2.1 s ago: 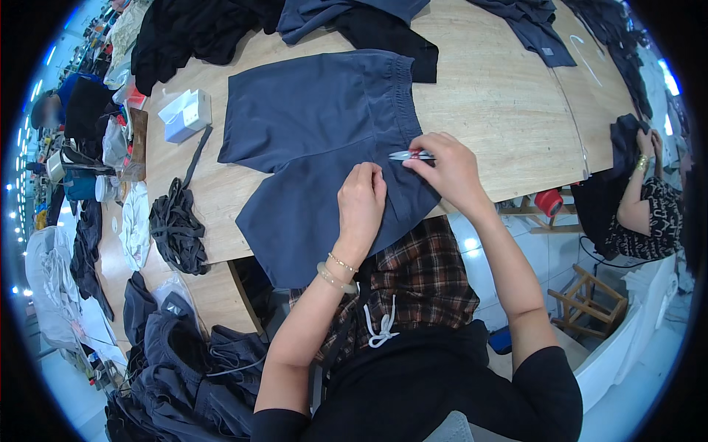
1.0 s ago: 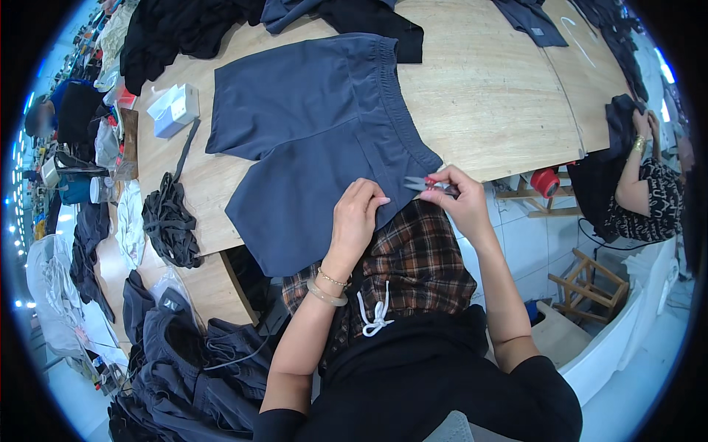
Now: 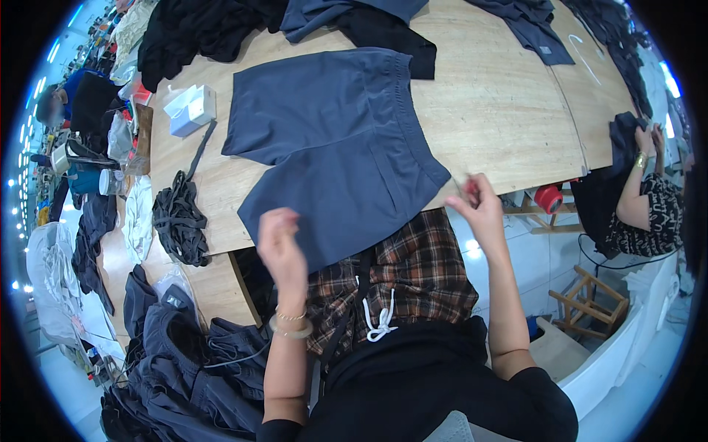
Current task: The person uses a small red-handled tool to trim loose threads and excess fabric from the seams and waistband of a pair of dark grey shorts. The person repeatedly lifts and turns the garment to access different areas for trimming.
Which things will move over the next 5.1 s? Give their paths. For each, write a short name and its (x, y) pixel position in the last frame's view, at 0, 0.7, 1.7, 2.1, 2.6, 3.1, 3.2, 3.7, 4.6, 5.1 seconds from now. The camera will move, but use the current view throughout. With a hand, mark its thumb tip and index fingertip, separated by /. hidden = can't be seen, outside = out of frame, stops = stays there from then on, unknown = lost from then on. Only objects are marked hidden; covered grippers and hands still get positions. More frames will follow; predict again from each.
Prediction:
dark grey shorts: (332, 149) (323, 196) (339, 186) (342, 182) (335, 186) (329, 181) (324, 182) (329, 181) (324, 173) (345, 177)
red-handled thread snips: (466, 192) (517, 132) (437, 120) (437, 121) (426, 119) (330, 194) (329, 194) (329, 195) (326, 213) (447, 108)
left hand: (283, 217)/(293, 220) (196, 249)/(199, 243) (415, 245)/(409, 205) (333, 212)/(319, 195) (311, 207)/(312, 206) (307, 203)/(307, 205) (307, 203)/(308, 205) (283, 205)/(292, 209) (252, 233)/(265, 227) (308, 225)/(308, 217)
right hand: (453, 191)/(460, 197) (476, 123)/(481, 128) (421, 121)/(429, 128) (420, 121)/(433, 131) (410, 123)/(423, 117) (331, 202)/(334, 188) (330, 201)/(332, 188) (332, 198)/(339, 184) (301, 222)/(301, 204) (403, 112)/(408, 118)

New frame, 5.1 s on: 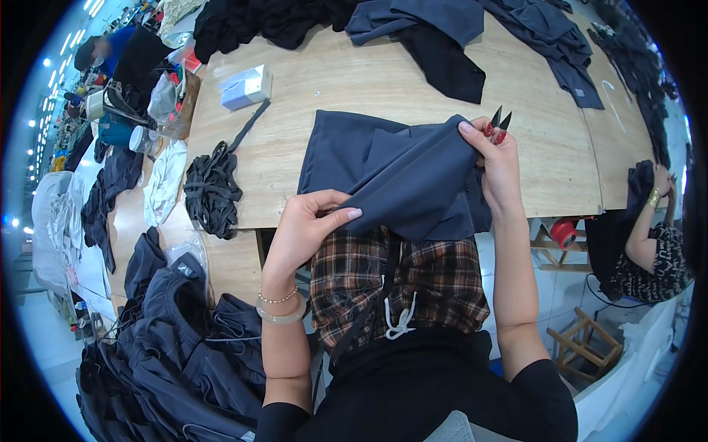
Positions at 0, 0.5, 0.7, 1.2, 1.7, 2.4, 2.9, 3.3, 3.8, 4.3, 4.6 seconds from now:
dark grey shorts: (398, 175) (396, 178) (398, 173) (395, 177) (392, 175) (392, 175) (392, 174) (390, 174) (387, 175) (382, 170) (385, 175)
red-handled thread snips: (497, 130) (441, 252) (441, 214) (441, 224) (436, 202) (420, 217) (417, 210) (444, 193) (487, 152) (419, 202) (454, 168)
left hand: (358, 210)/(357, 204) (361, 202)/(348, 177) (407, 238)/(386, 190) (344, 208)/(363, 200) (356, 207)/(369, 200) (371, 214)/(372, 200) (369, 212)/(370, 196) (357, 207)/(365, 196) (349, 203)/(366, 201) (347, 203)/(365, 206) (344, 200)/(363, 201)
right hand: (460, 127)/(463, 133) (422, 267)/(419, 258) (410, 222)/(414, 215) (413, 237)/(424, 234) (427, 207)/(434, 210) (413, 223)/(422, 224) (413, 220)/(416, 219) (419, 205)/(422, 181) (442, 142)/(443, 144) (387, 207)/(389, 188) (412, 171)/(411, 169)

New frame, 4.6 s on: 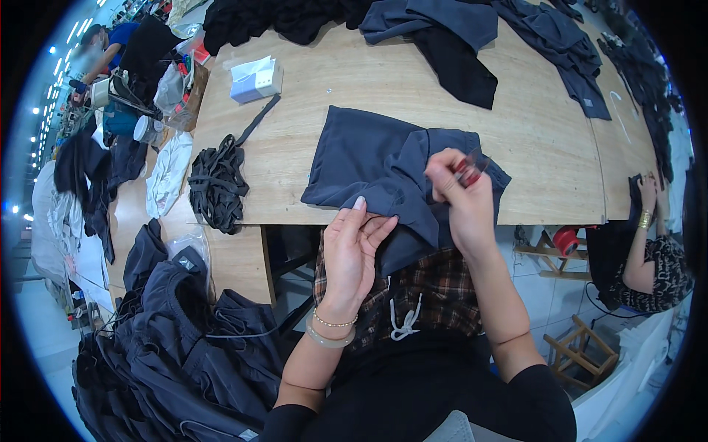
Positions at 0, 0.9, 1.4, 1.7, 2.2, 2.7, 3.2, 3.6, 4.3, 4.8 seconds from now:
dark grey shorts: (398, 177) (398, 170) (383, 169) (380, 170) (382, 170) (383, 168) (397, 176) (394, 176) stops
red-handled thread snips: (468, 172) (379, 201) (379, 200) (373, 204) (382, 199) (368, 205) (387, 238) (430, 184) (406, 199) (463, 120)
left hand: (356, 201)/(375, 202) (353, 218)/(348, 209) (332, 205)/(334, 210) (338, 203)/(339, 207) (338, 206)/(338, 203) (339, 203)/(341, 207) (336, 207)/(334, 202) (360, 216)/(356, 203) (368, 204)/(369, 194) (381, 206)/(381, 202)
right hand: (426, 174)/(425, 172) (357, 205)/(366, 200) (373, 211)/(386, 193) (369, 215)/(383, 200) (376, 212)/(391, 196) (365, 217)/(378, 202) (365, 243)/(387, 227) (405, 186)/(402, 195) (403, 203)/(402, 194) (439, 127)/(425, 144)

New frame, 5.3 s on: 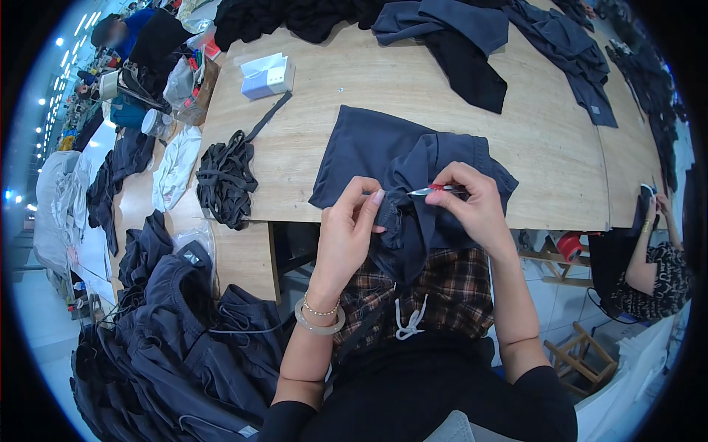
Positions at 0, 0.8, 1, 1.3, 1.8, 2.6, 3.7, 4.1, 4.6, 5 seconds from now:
dark grey shorts: (405, 175) (403, 175) (402, 174) (403, 174) (405, 165) (403, 173) (402, 171) (404, 170) (389, 176) (404, 173)
red-handled thread snips: (436, 190) (415, 195) (415, 194) (415, 193) (407, 184) (423, 198) (411, 200) (404, 199) (416, 162) (424, 192)
left hand: (377, 193)/(382, 193) (379, 194)/(382, 193) (379, 193)/(382, 192) (374, 190)/(379, 192) (383, 194)/(379, 186) (373, 192)/(377, 193) (383, 195)/(387, 194) (356, 181)/(362, 185) (380, 205)/(379, 194) (365, 194)/(367, 183)
right hand: (426, 198)/(439, 191) (410, 209)/(427, 194) (409, 207)/(427, 193) (407, 202)/(422, 188) (389, 188)/(394, 187) (415, 209)/(426, 196) (401, 210)/(420, 198) (392, 207)/(398, 189) (397, 168)/(410, 176) (417, 206)/(427, 187)

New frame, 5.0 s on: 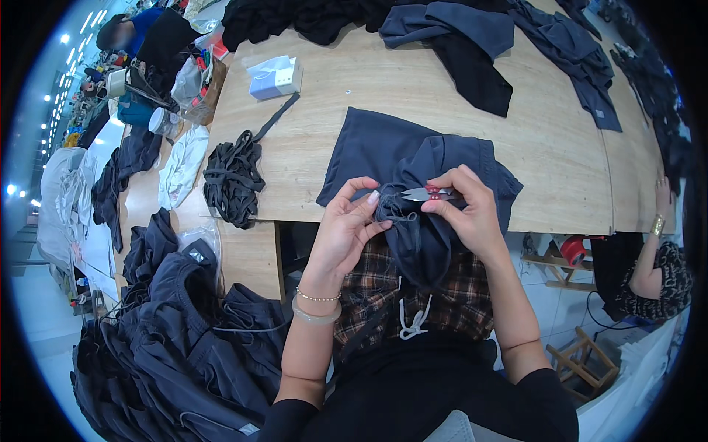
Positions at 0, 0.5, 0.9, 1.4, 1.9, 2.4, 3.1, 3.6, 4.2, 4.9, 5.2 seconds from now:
dark grey shorts: (412, 175) (411, 173) (411, 173) (412, 174) (410, 174) (409, 167) (412, 171) (410, 191) (414, 174) stops
red-handled thread snips: (430, 193) (415, 197) (416, 197) (419, 199) (419, 198) (430, 183) (438, 187) (409, 163) (428, 200) stops
left hand: (373, 194)/(375, 183) (379, 196)/(382, 185) (379, 198)/(382, 186) (379, 196)/(382, 187) (379, 197)/(382, 188) (352, 178)/(380, 179) (381, 201)/(384, 188) (387, 196)/(387, 195) (387, 194)/(388, 194) (386, 193)/(390, 194) (376, 188)/(381, 189)
right hand: (423, 207)/(434, 189) (409, 213)/(422, 193) (408, 213)/(420, 195) (412, 210)/(423, 191) (413, 209)/(425, 194) (414, 179)/(418, 171) (409, 188)/(413, 194) (390, 166)/(399, 177) (417, 205)/(427, 199) stops

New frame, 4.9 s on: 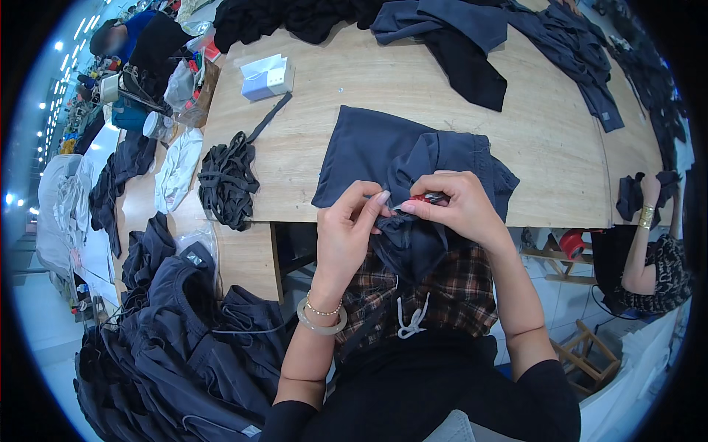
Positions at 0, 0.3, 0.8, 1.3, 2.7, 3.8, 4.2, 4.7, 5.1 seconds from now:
red-handled thread snips: (420, 200) (423, 199) (424, 201) (431, 181) (443, 200) (444, 240) (454, 240) (448, 249) (452, 238)
left hand: (379, 192)/(383, 193) (369, 188)/(374, 188) (368, 186)/(373, 187) (364, 189)/(369, 196) (369, 250)/(380, 242) (419, 251)/(419, 245) (409, 244)/(411, 245) (414, 248)/(414, 248) (405, 246)/(407, 248)
right hand: (409, 208)/(418, 198) (412, 208)/(422, 202) (406, 208)/(413, 201) (406, 180)/(413, 186) (415, 212)/(421, 187) (417, 240)/(423, 236) (441, 247)/(451, 240) (436, 259)/(448, 249) (444, 237)/(454, 240)

